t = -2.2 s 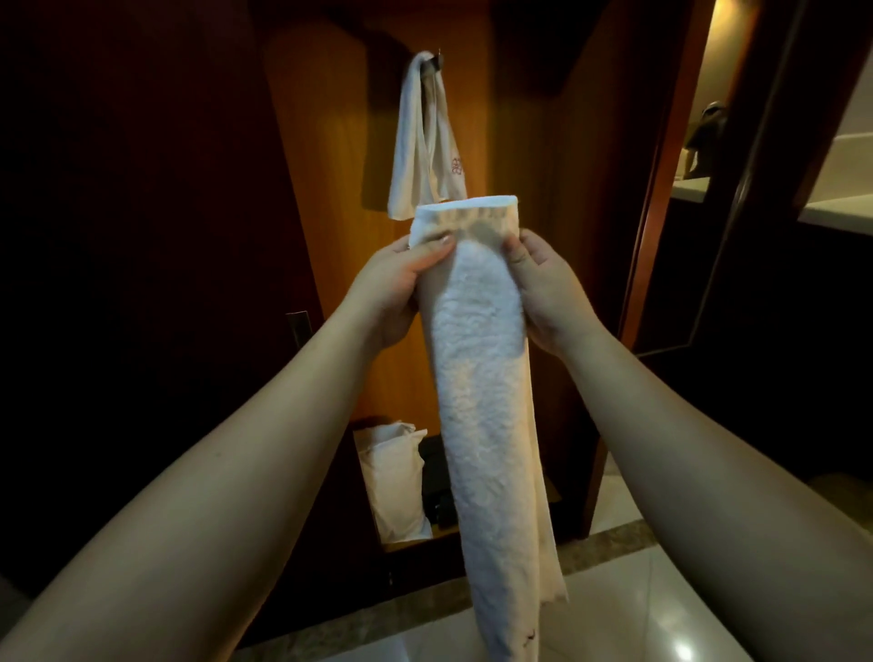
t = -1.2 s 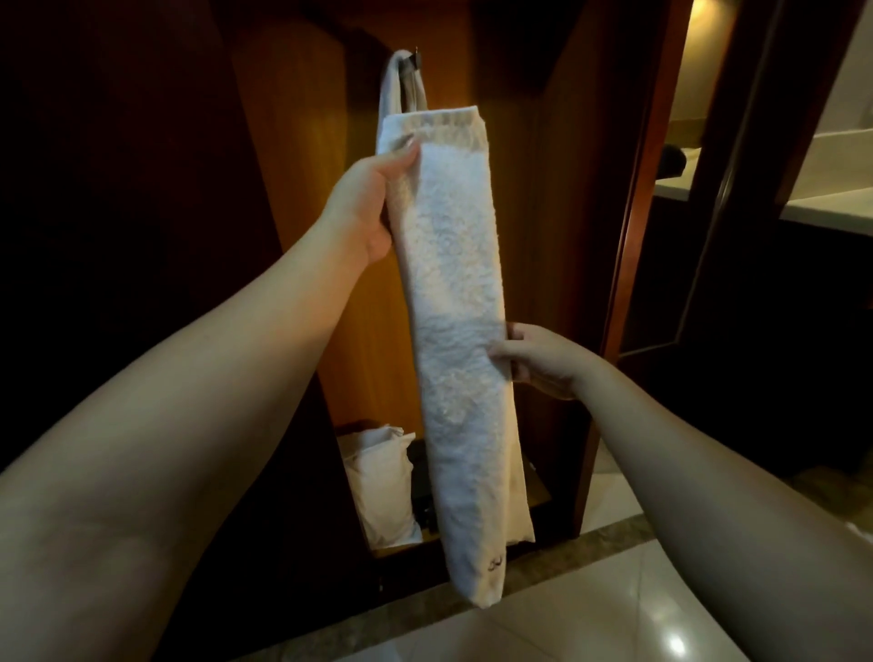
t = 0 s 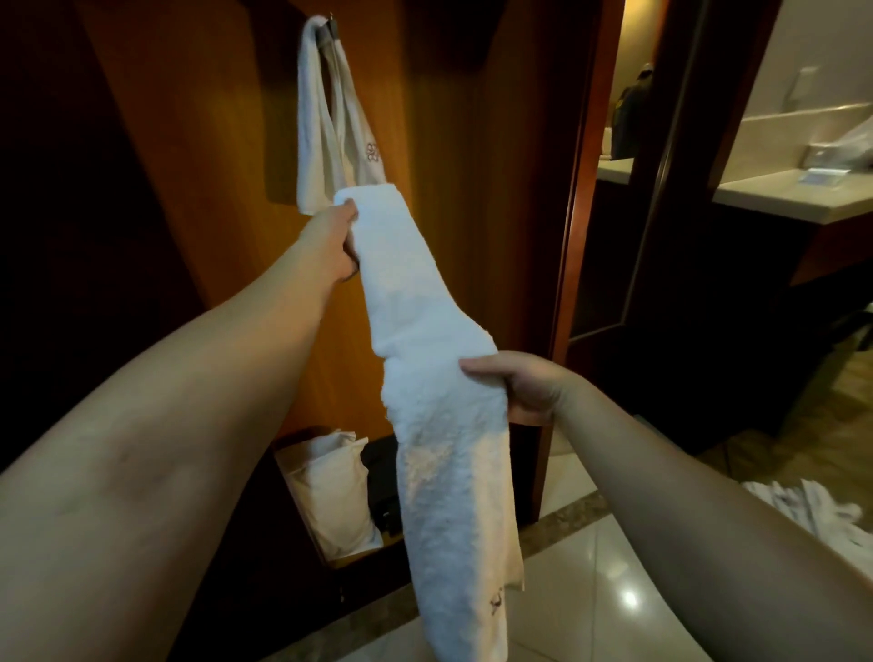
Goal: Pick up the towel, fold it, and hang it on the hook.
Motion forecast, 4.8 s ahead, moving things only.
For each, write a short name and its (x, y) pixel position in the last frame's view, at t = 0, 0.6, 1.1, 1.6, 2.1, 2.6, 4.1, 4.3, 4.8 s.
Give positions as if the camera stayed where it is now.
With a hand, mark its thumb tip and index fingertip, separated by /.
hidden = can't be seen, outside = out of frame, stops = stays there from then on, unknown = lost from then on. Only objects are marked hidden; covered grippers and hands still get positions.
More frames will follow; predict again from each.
white towel with blue flower emblem: (439, 375) (458, 249) (473, 208) (439, 228) (465, 207) (437, 211) (450, 115) (413, 101) (298, 2)
left hand: (362, 205)/(364, 219) (474, 310)/(447, 275) (431, 253)/(433, 247) (419, 205)/(411, 194) (437, 254)/(431, 234) (436, 284)/(428, 250) (361, 175)/(386, 168) (344, 140)/(364, 145) (258, 17)/(308, 50)
right hand: (452, 375)/(440, 380) (484, 218)/(441, 246) (467, 260)/(458, 246) (463, 275)/(454, 279) (453, 253)/(436, 239) (446, 204)/(443, 230) (469, 112)/(465, 137) (460, 105)/(454, 133) (372, 6)/(362, 48)

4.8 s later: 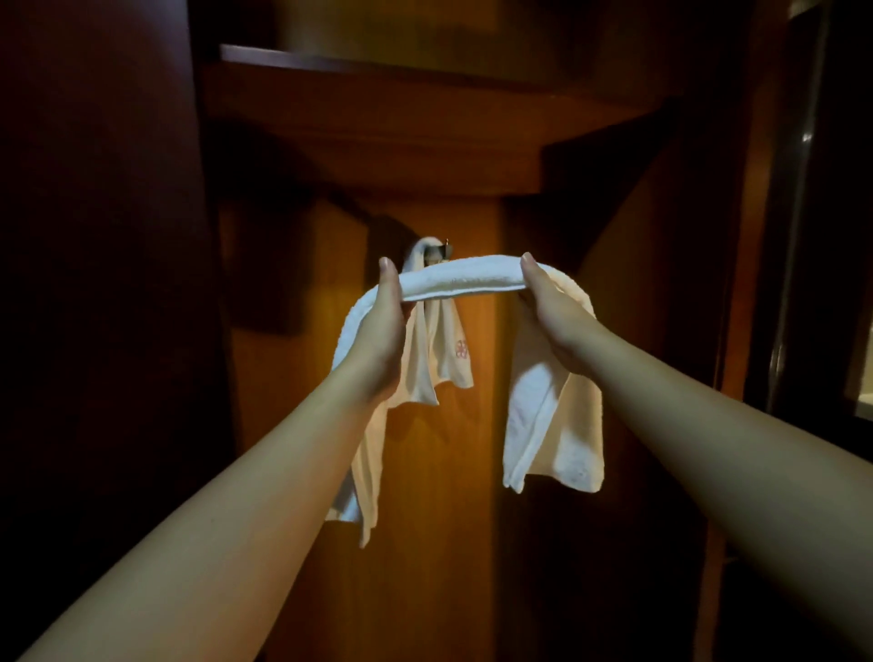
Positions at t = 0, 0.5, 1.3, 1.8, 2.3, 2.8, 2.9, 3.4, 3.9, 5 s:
white towel with blue flower emblem: (464, 276) (444, 223) (445, 245) (441, 252) (405, 307) (406, 410) stops
left hand: (391, 261)/(433, 284) (397, 196)/(420, 225) (397, 234)/(414, 250) (411, 273)/(423, 287) (409, 341)/(434, 374) (478, 559)/(466, 539) (503, 611)/(489, 583) outside outside outside
right hand: (514, 254)/(489, 284) (486, 199)/(479, 220) (463, 234)/(456, 241) (464, 269)/(451, 283) (461, 338)/(452, 356) (539, 570)/(556, 552) (570, 635)/(592, 617) outside outside outside

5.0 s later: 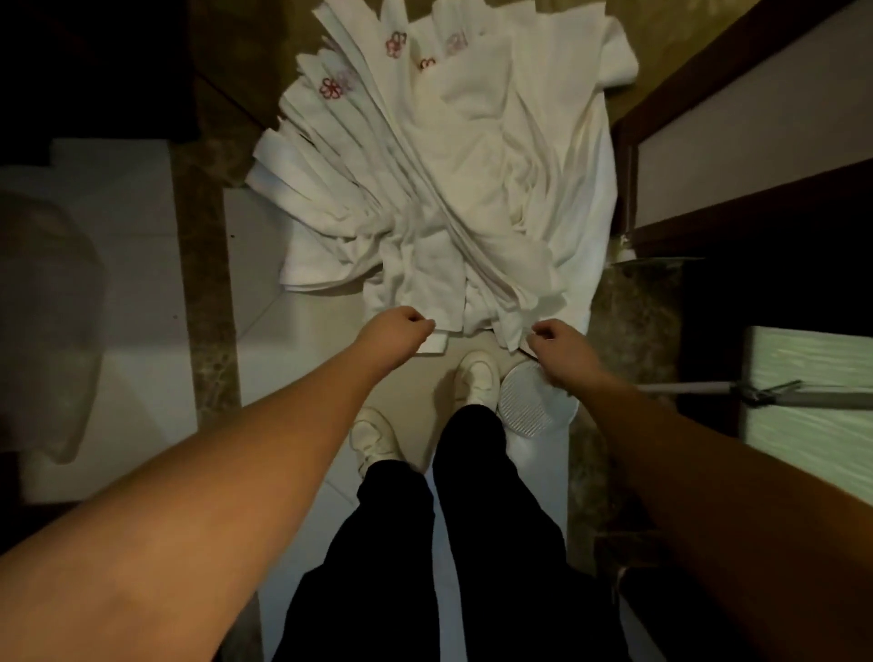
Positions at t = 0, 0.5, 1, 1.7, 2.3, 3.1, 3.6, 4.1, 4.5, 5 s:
white towel with purple flower emblem: (477, 177) (465, 195) (469, 200) (435, 154) (136, 262) hidden hidden hidden hidden hidden
left hand: (430, 322)/(425, 334) (518, 297)/(512, 306) (491, 304)/(496, 306) (146, 167)/(166, 147) unknown
right hand: (527, 334)/(531, 326) (518, 307)/(532, 294) (535, 290)/(529, 295) (635, 51)/(607, 66) unknown

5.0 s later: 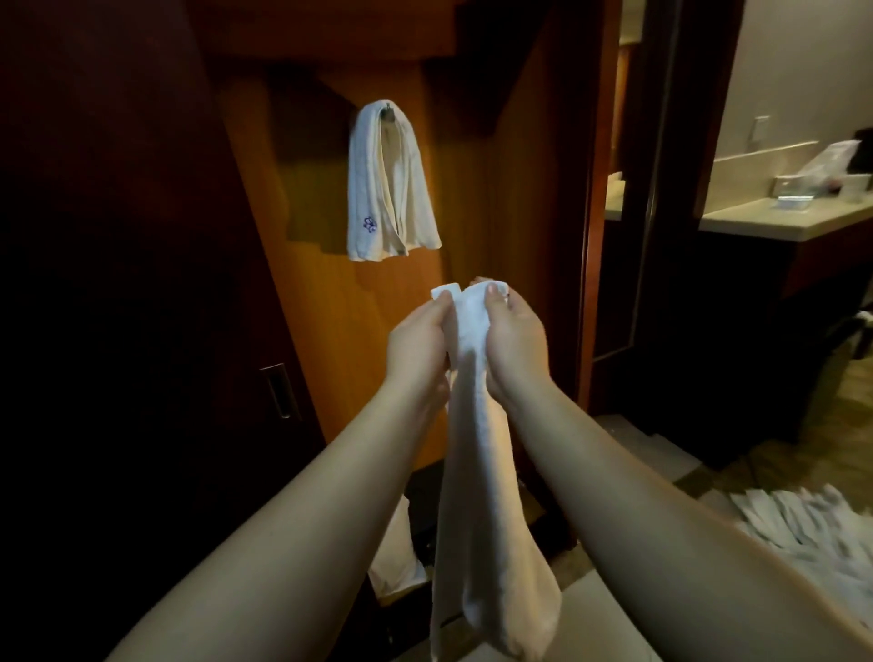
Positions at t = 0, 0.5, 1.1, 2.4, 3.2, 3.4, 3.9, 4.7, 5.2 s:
white towel with purple flower emblem: (484, 485) (497, 477) (531, 457) (476, 424) (503, 501) (484, 494) (497, 510) (501, 540) (502, 550)
left hand: (450, 297)/(455, 311) (447, 298)/(482, 301) (472, 323)/(447, 278) (408, 271)/(420, 272) (414, 349)/(419, 344) (405, 348)/(425, 348) (428, 395)/(440, 401) (455, 418)/(470, 412) (452, 429)/(493, 427)
right hand: (494, 286)/(480, 284) (476, 306)/(469, 279) (532, 271)/(506, 274) (580, 290)/(566, 295) (561, 351)/(529, 355) (554, 342)/(513, 350) (531, 368)/(507, 381) (533, 413)/(496, 422) (476, 488)/(457, 469)

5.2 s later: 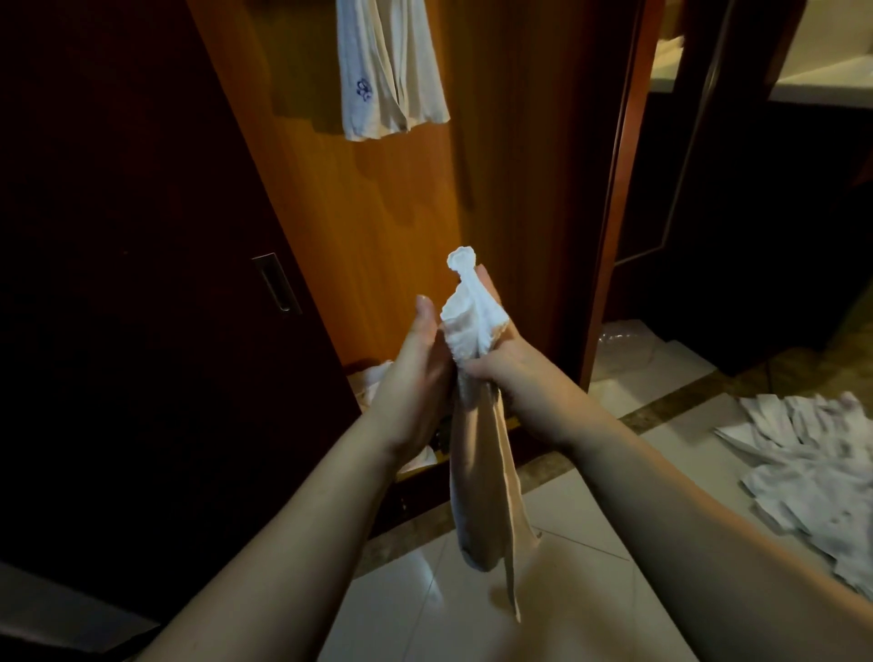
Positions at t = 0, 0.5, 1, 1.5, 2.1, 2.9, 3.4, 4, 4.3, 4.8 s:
white towel with purple flower emblem: (480, 430) (486, 430) (496, 398) (467, 357) (447, 323) (435, 335) (452, 331) (459, 237) (454, 231) (437, 227)
left hand: (430, 305)/(482, 309) (478, 329)/(484, 286) (460, 279)/(467, 277) (431, 201)/(438, 209) (380, 143)/(394, 152) (366, 143)/(365, 157) (362, 197)/(396, 239) (501, 310)/(459, 245) (466, 293)/(438, 232) (427, 249)/(414, 208)
right hand: (455, 368)/(439, 352) (458, 350)/(470, 254) (509, 201)/(472, 239) (499, 331)/(461, 318) (473, 308)/(440, 310) (452, 344)/(425, 364) (472, 242)/(429, 277) (483, 192)/(472, 236) (484, 178)/(440, 215) (429, 210)/(415, 227)

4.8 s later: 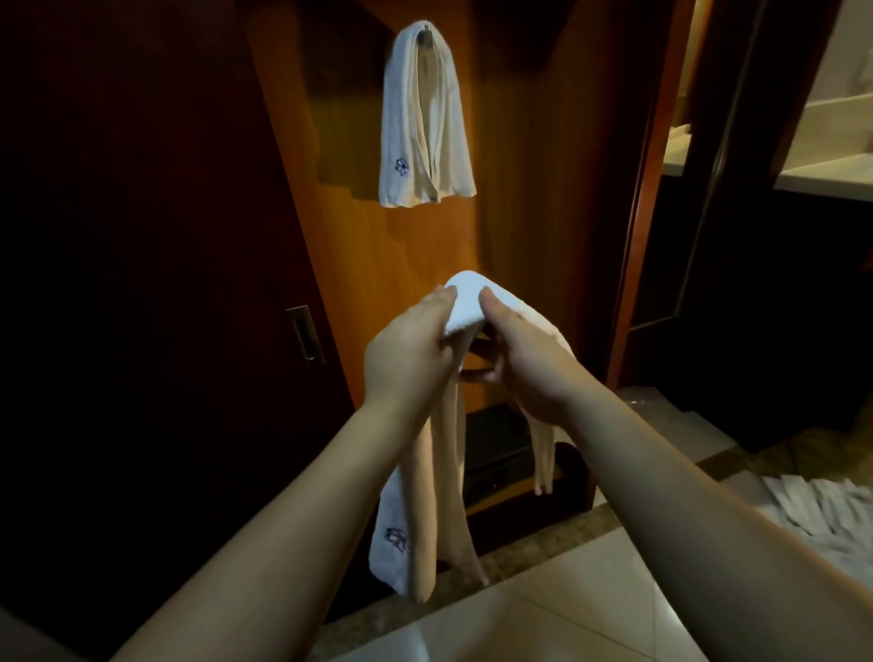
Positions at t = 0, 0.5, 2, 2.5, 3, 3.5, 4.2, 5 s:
white towel with purple flower emblem: (471, 300) (477, 276) (514, 199) (494, 244) (449, 206) (462, 175) (476, 134) (427, 7)
left hand: (459, 319)/(449, 281) (461, 396)/(461, 334) (418, 401)/(416, 393) (395, 399)/(365, 401) (410, 316)/(492, 311) (350, 210)/(427, 193) (387, 126)/(412, 141) outside/(382, 12)
right hand: (468, 289)/(450, 299) (467, 278)/(461, 295) (534, 167)/(517, 187) (527, 222)/(518, 226) (477, 182)/(460, 197) (524, 138)/(501, 157) (570, 112)/(550, 134) outside

